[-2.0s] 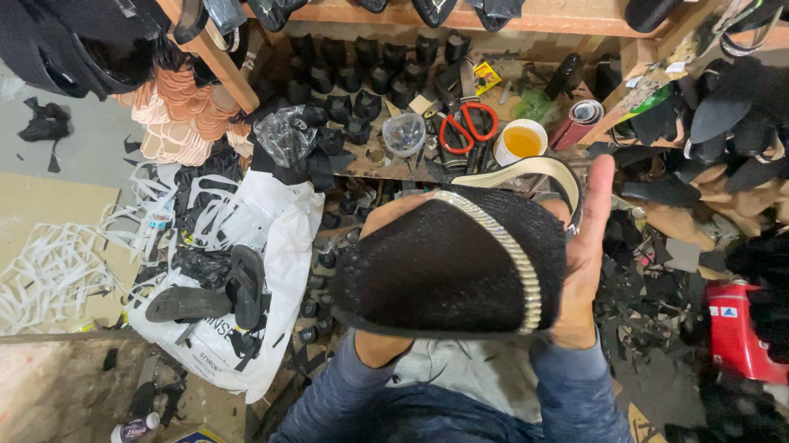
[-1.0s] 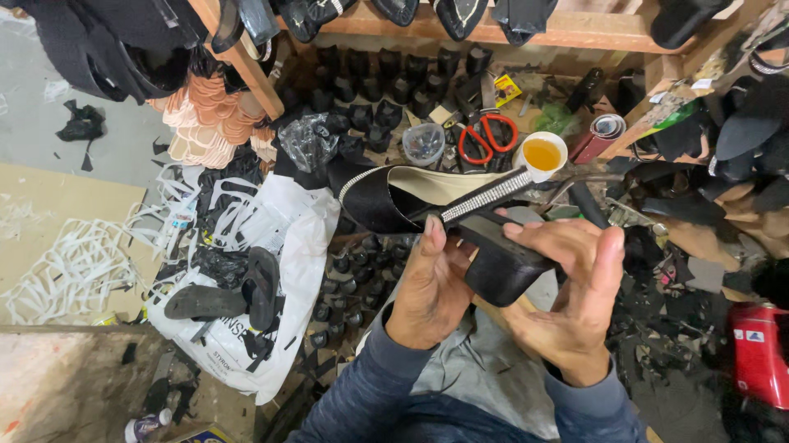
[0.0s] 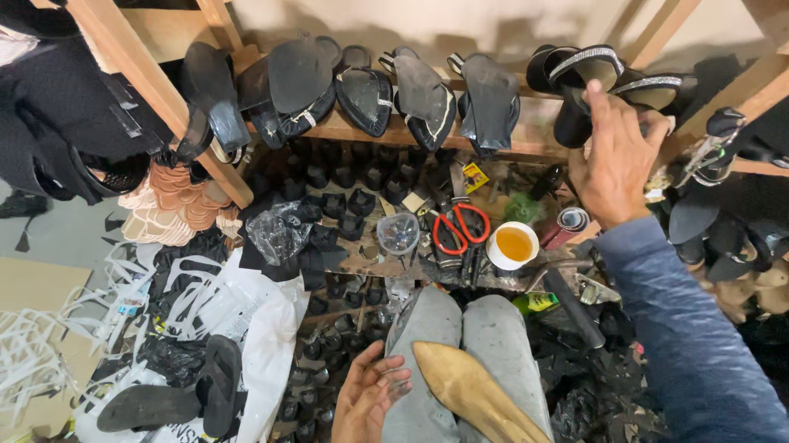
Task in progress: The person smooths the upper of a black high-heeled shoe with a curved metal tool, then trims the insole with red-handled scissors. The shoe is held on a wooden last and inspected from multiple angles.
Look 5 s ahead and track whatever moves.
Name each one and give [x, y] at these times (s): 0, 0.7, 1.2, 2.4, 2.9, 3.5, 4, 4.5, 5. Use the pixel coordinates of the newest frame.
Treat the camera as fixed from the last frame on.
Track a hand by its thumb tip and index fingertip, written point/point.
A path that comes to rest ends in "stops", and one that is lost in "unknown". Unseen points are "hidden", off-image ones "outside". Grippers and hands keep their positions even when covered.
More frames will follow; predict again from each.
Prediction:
black block-heel slingback shoe with rhinestones: [579, 89] [562, 109] stops
black block-heel slingback shoe with rhinestones: [653, 94] [630, 104] [656, 113] [659, 347] [531, 316] [486, 339] [467, 351] [623, 305] [679, 86]
left hand: [380, 381]/[378, 343] [390, 386]/[385, 349] [393, 401]/[390, 357] outside/[506, 436] outside/[453, 368] [475, 390]/[488, 342] [439, 380]/[476, 344] [451, 371]/[461, 336] [407, 383]/[403, 359]
right hand: [577, 145]/[601, 87] [619, 162]/[676, 96] [643, 184]/[714, 127] outside/[558, 358] outside/[613, 329] [498, 429]/outside [474, 424]/[630, 441] [604, 389]/outside [650, 152]/[710, 102]

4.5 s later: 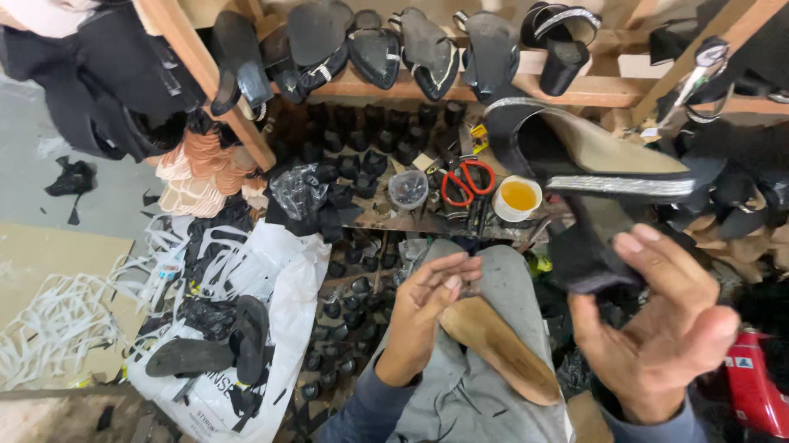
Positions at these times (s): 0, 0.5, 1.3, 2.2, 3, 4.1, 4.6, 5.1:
black block-heel slingback shoe with rhinestones: [586, 185] [663, 16] [622, 56] stops
wooden shoe last: [499, 348] [499, 348] [499, 348] [482, 328] [465, 303] [472, 300] [460, 293] [460, 293]
loose black shoe sole: [491, 52] [491, 52] [491, 52] [491, 52] [491, 52] [503, 21] [374, 122] [372, 23]
left hand: [451, 286]/[461, 259] [417, 321]/[413, 299] [418, 302]/[413, 281] [600, 71]/outside [439, 271]/[440, 258] [432, 275]/[439, 270] [386, 141]/[390, 113] outside
right hand: [579, 276]/[730, 310] [639, 86]/[685, 23] [561, 184]/[627, 117] [496, 350]/[510, 303] [476, 313]/[478, 257] [523, 37]/outside [425, 176]/[440, 118] [489, 130]/[524, 64]

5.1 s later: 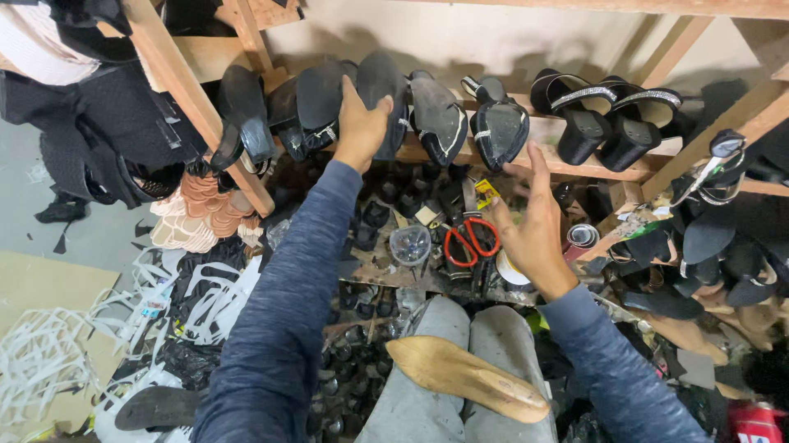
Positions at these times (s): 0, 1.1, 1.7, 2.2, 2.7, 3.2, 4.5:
wooden shoe last: [466, 375] hidden [464, 381] outside [455, 438] outside outside
loose black shoe sole: [382, 98] [397, 154] stops
unfinished black slingback shoe without heel: [498, 126] [521, 347] [372, 318] [346, 270] [425, 321] [465, 426] [451, 382]
left hand: [404, 65]/[343, 31] [418, 314]/[483, 327] [314, 305]/[400, 296] [294, 291]/[305, 255] [371, 325]/[426, 309] [414, 411]/[479, 431] [401, 371]/[475, 368]
right hand: [496, 199]/[535, 139] [605, 263]/[640, 207] [493, 424]/[488, 348] outside/[531, 412] outside/[526, 428] outside/[502, 442] outside

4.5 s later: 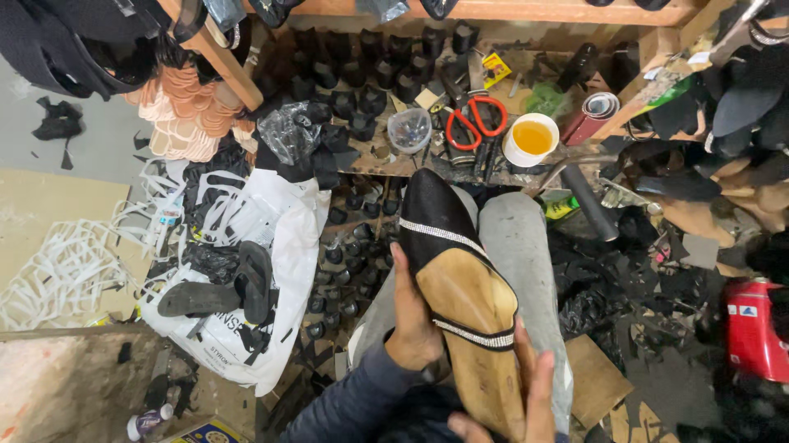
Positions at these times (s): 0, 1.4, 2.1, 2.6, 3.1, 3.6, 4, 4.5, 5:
wooden shoe last: [475, 326] [498, 296] [502, 285] [503, 274] [466, 233] [478, 228] [537, 283] [500, 315] [513, 313]
unfinished black slingback shoe without heel: [446, 252] [486, 249] [480, 236] [462, 226] [454, 183] [457, 175] [496, 212] [487, 267] [489, 260]
left hand: [398, 245]/[471, 241] [453, 202]/[497, 196] [444, 193]/[487, 184] [417, 201]/[452, 190] [409, 171]/[470, 173] [424, 188]/[497, 201] [434, 168]/[491, 166] [471, 210]/[503, 227] [471, 205]/[506, 216]
right hand: [467, 396]/[548, 344] [498, 353]/[559, 315] [523, 319]/[565, 270] [520, 309]/[599, 244] [570, 279]/[616, 201] [488, 275]/[564, 233] [555, 342]/[645, 312] [510, 361]/[572, 330] [520, 353]/[579, 319]

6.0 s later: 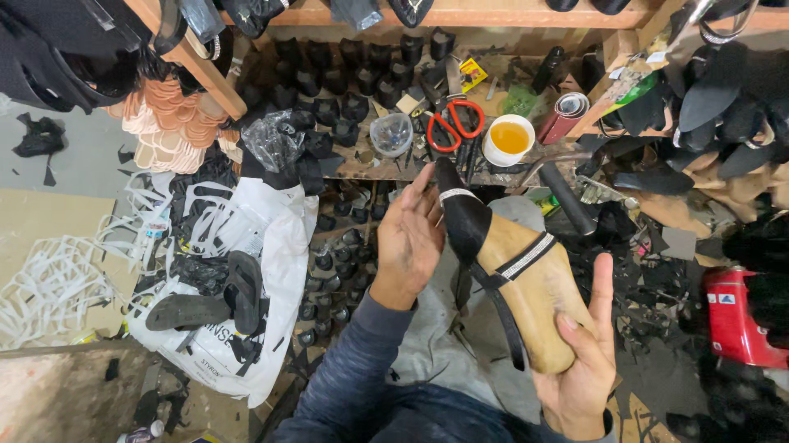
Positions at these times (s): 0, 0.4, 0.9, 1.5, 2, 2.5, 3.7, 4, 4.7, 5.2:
wooden shoe last: [524, 281] [516, 274] [491, 259] [469, 263] [462, 268] [510, 260] [497, 238] [494, 242] [481, 254] [467, 230]
unfinished black slingback shoe without heel: [471, 228] [464, 225] [451, 199] [453, 206] [459, 215] [468, 206] [489, 214] [487, 224] [478, 238] [434, 212]
left hand: [407, 189]/[435, 165] [417, 225]/[421, 197] [446, 260]/[455, 226] [433, 268]/[451, 237] [424, 266]/[476, 251] [423, 254]/[445, 209] [452, 224]/[460, 155] [455, 242]/[454, 169] [468, 229]/[467, 183] [400, 179]/[406, 157]
right hand: [562, 321]/[603, 256] [553, 318]/[602, 251] [501, 317]/[587, 253] [473, 285]/[529, 244] [440, 348]/[464, 345] [526, 321]/[588, 271] [519, 275]/[490, 251] [522, 274]/[494, 258] [502, 271]/[476, 259] [494, 260]/[477, 242]

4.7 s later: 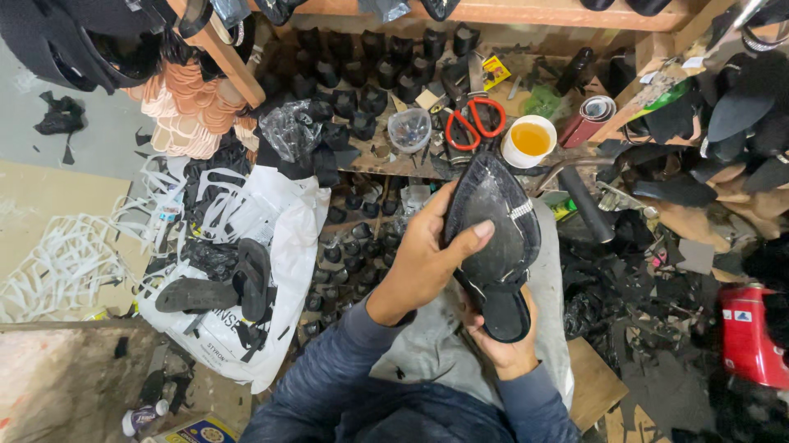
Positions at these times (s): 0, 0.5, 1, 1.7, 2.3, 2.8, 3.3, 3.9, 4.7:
wooden shoe last: [496, 256] [482, 231] [477, 233] [436, 210] [415, 197] [407, 189] [406, 189] [409, 208] [420, 213]
unfinished black slingback shoe without heel: [493, 240] [449, 211] [438, 210] [432, 201] [387, 185] [379, 187] [378, 185] [405, 202] [416, 210]
left hand: [486, 231]/[487, 183] [418, 176]/[425, 154] [406, 175]/[416, 158] [438, 192]/[424, 157] [371, 151]/[366, 136] [355, 153]/[351, 141] [351, 154]/[348, 140] [406, 182]/[397, 160] [419, 201]/[412, 179]
right hand: [515, 275]/[489, 261] [507, 263]/[491, 243] [513, 249]/[519, 216] [503, 248]/[511, 222] [460, 256]/[497, 209] [417, 246]/[465, 192] [413, 248]/[466, 187] [472, 28]/outside unknown

